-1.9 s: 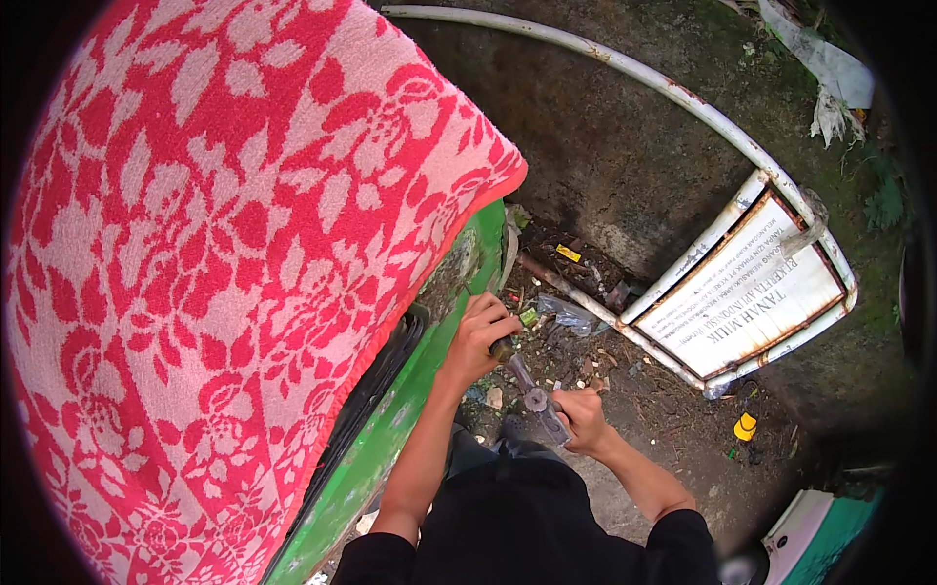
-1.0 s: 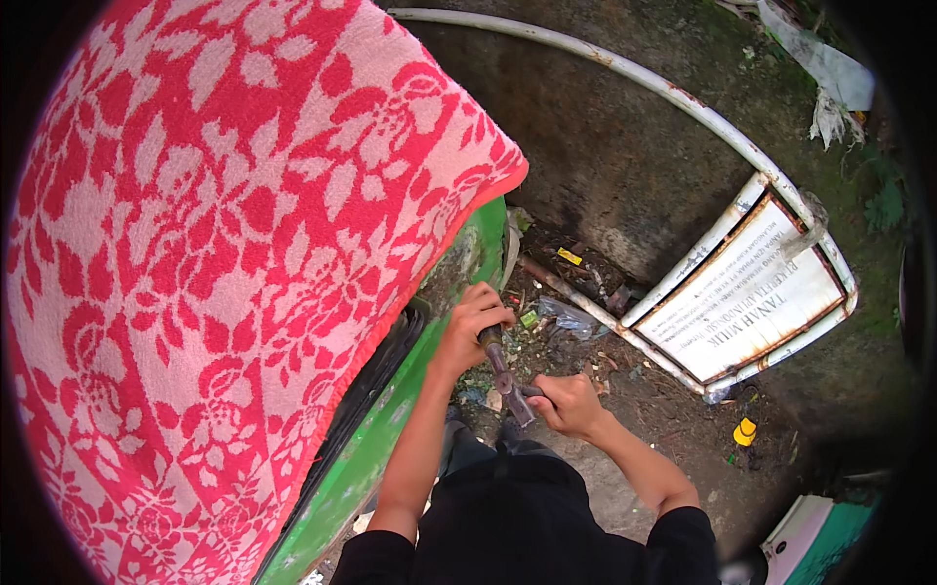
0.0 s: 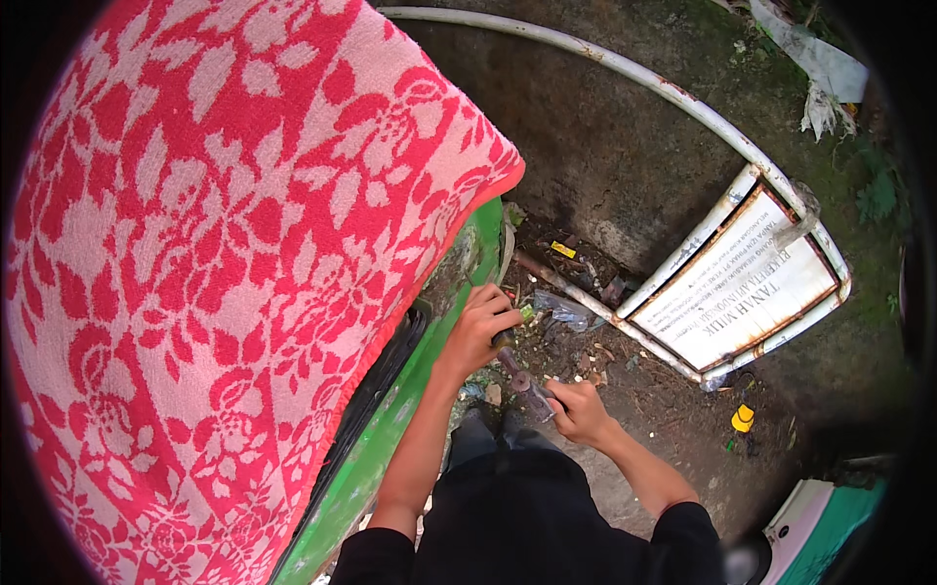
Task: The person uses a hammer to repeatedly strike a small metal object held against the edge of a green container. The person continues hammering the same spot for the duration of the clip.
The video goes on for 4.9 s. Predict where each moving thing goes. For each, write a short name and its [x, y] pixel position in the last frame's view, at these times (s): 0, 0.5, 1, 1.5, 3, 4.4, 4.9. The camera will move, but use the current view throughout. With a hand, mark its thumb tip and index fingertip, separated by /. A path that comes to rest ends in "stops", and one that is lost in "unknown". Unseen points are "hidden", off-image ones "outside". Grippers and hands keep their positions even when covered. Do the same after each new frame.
metal hammer: [524, 383] [553, 387] [545, 377] [526, 374] [532, 379] [516, 406] [510, 386]
right hand: [538, 400]/[549, 400] [550, 412]/[550, 411] [553, 399]/[555, 398] [543, 395]/[552, 391] [540, 396]/[553, 398] [538, 419]/[551, 404] [538, 405]/[556, 393]

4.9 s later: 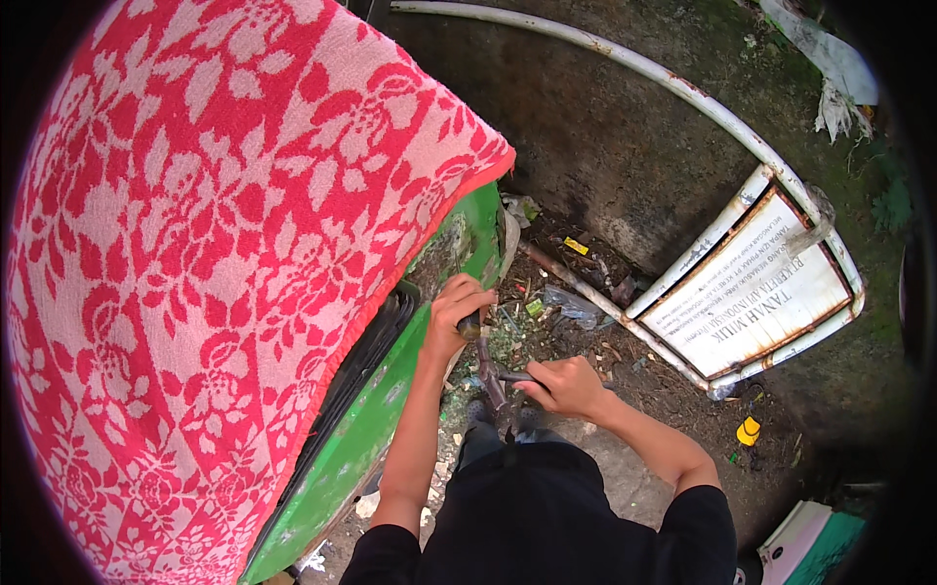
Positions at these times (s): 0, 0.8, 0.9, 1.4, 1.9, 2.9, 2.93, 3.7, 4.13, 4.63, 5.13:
metal hammer: [492, 374] [493, 375] [506, 402] [509, 370] [508, 377] [494, 368] [494, 369] [491, 358] [509, 367] [513, 350] [542, 373]
dark-handled chisel: [468, 323] [473, 322] [473, 323] [476, 318] [481, 318] [473, 319] [471, 318] [471, 311] [480, 316] [486, 303] [485, 305]
left hand: [489, 306]/[492, 296] [493, 312]/[495, 295] [494, 311]/[496, 295] [497, 310]/[501, 292] [500, 302]/[502, 294] [492, 299]/[496, 296] [491, 299]/[495, 296] [491, 294]/[495, 287] [500, 303]/[501, 287] [504, 293]/[506, 278] [503, 294]/[504, 279]
right hand: [518, 395]/[538, 385] [516, 397]/[535, 385] [519, 402]/[537, 387] [526, 387]/[547, 379] [528, 397]/[546, 393] [521, 400]/[542, 384] [520, 397]/[541, 381] [517, 382]/[537, 370] [527, 385]/[548, 378] [531, 370]/[545, 362] [539, 370]/[550, 365]

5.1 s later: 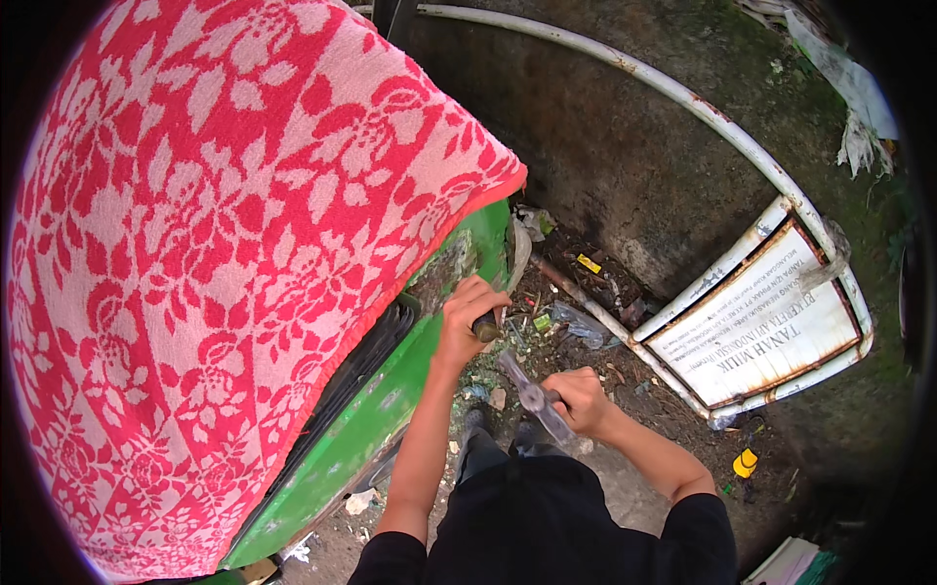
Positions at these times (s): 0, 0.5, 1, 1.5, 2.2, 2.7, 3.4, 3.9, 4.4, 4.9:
metal hammer: [534, 398] [525, 410] [516, 370] [562, 363] [531, 371] [434, 414] [447, 373] [521, 371] [558, 356] [570, 355]
dark-handled chisel: [485, 325] [480, 330] [473, 324] [514, 337] [480, 327] [450, 326] [448, 317] [501, 330] [493, 336] [502, 341]
left hand: [504, 314]/[505, 300] [500, 325]/[501, 308] [488, 329]/[494, 311] [521, 341]/[524, 326] [502, 320]/[489, 318] [477, 316]/[466, 314] [473, 317]/[464, 310] [505, 333]/[505, 321] [495, 343]/[505, 327] [508, 340]/[511, 330]
right hand: [531, 396]/[543, 390] [520, 406]/[533, 400] [526, 394]/[532, 395] [551, 382]/[545, 402] [520, 397]/[513, 412] [443, 428]/[466, 423] [456, 396]/[481, 399] [512, 396]/[517, 399] [544, 383]/[538, 399] [557, 383]/[549, 397]

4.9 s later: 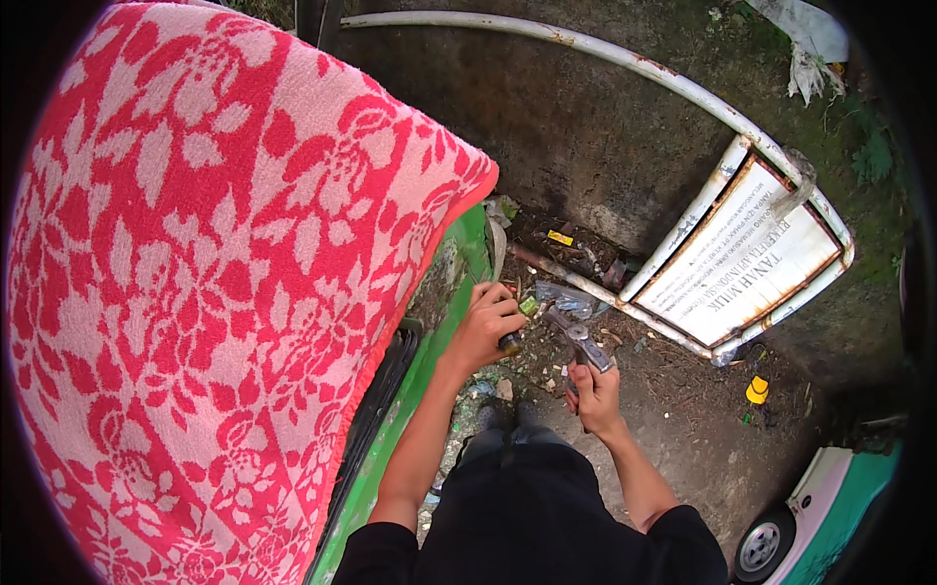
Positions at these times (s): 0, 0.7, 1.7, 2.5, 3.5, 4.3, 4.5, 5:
metal hammer: [578, 336] [544, 359] [443, 401] [500, 377] [486, 407] [487, 404] [490, 403] [479, 425]
dark-handled chisel: [508, 339] [482, 326] [439, 329] [503, 336] [465, 338] [467, 340] [468, 338] [460, 337]
left hand: [513, 336]/[515, 326] [495, 318]/[488, 314] [468, 313]/[454, 318] [511, 333]/[507, 323] [489, 326]/[479, 324] stops
right hand: [573, 367]/[567, 382] [546, 389]/[546, 393] [458, 421]/[486, 416] [508, 405]/[520, 409] [499, 422]/[522, 412] [498, 420]/[517, 416] [504, 420]/[523, 416] [495, 429]/[516, 412]

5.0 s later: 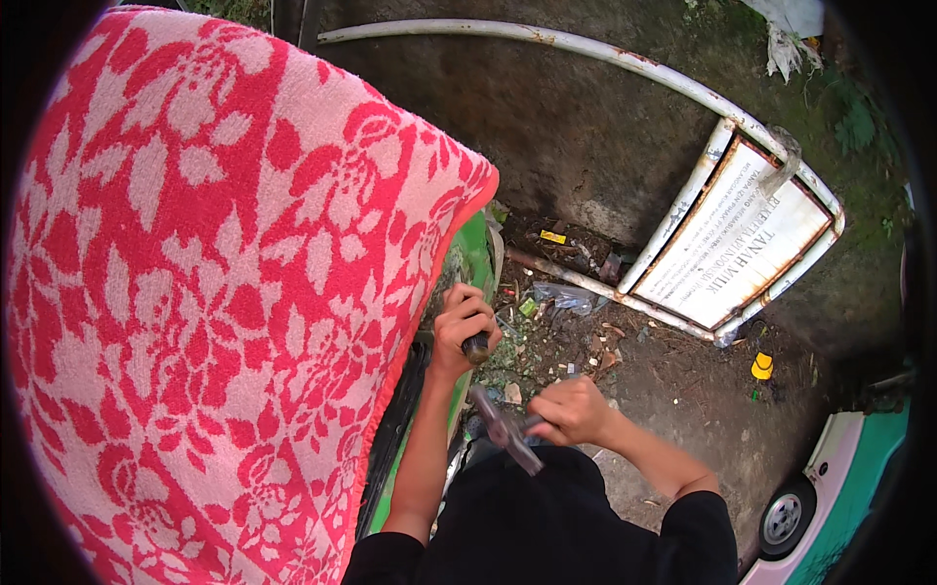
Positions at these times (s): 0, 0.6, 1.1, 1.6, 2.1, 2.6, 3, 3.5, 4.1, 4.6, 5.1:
metal hammer: [504, 431] [489, 410] [489, 421] [480, 406] [527, 385] [553, 374] [555, 377] [515, 382] [537, 376] [545, 382] [530, 447]
dark-handled chisel: [474, 345] [463, 340] [461, 343] [464, 336] [537, 325] [514, 336] [515, 336] [486, 332] [492, 333] [505, 336] [475, 339]
left hand: [497, 327]/[487, 328] [486, 318]/[474, 324] [487, 324]/[476, 326] [489, 320]/[478, 322] [532, 323]/[539, 307] [520, 330]/[523, 320] [521, 329]/[520, 321] [508, 319]/[498, 317] [511, 324]/[502, 321] [520, 324]/[513, 321] [498, 323]/[489, 323]
right hand: [520, 433]/[539, 414] [508, 424]/[531, 409] [509, 433]/[531, 418] [505, 430]/[531, 416] [543, 406]/[557, 408] [572, 404]/[571, 405] [574, 405]/[572, 406] [533, 408]/[554, 403] [553, 399]/[557, 400] [560, 407]/[563, 407] [533, 443]/[555, 421]

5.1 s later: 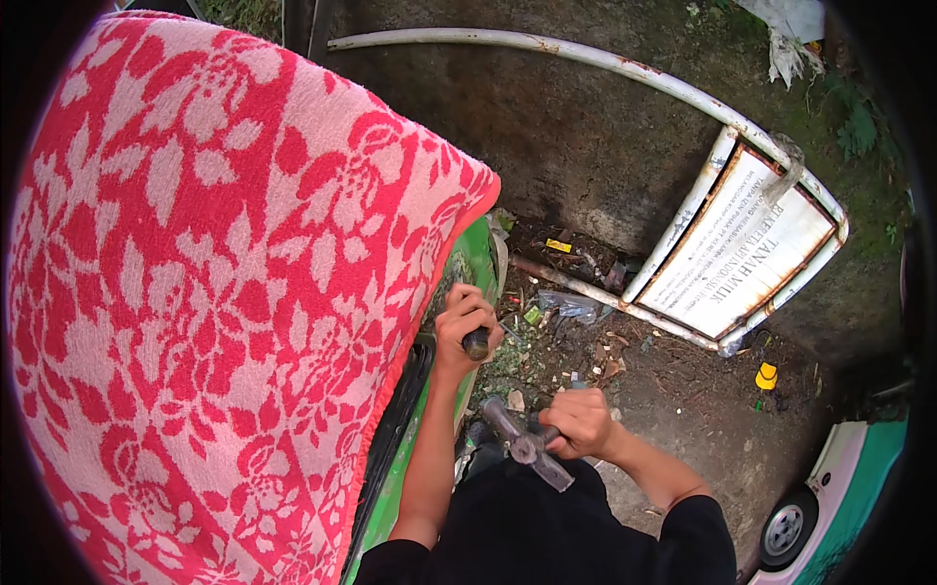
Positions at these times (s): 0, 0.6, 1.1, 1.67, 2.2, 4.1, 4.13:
metal hammer: [526, 448] [471, 427] [547, 377] [571, 364] [586, 333] [611, 301] [611, 302]
dark-handled chisel: [474, 341] [452, 338] [510, 338] [517, 335] [517, 297] [545, 289] [545, 290]
left hand: [498, 325]/[489, 324] [481, 316]/[469, 322] [517, 339]/[517, 325] [520, 334]/[521, 321] [531, 281]/[517, 286] [546, 292]/[541, 277] [547, 292]/[542, 278]
right hand: [528, 443]/[552, 423] [494, 437]/[525, 421] [554, 406]/[558, 408] [570, 394]/[570, 394] [585, 361]/[581, 373] [614, 316]/[602, 342] [614, 317]/[603, 343]

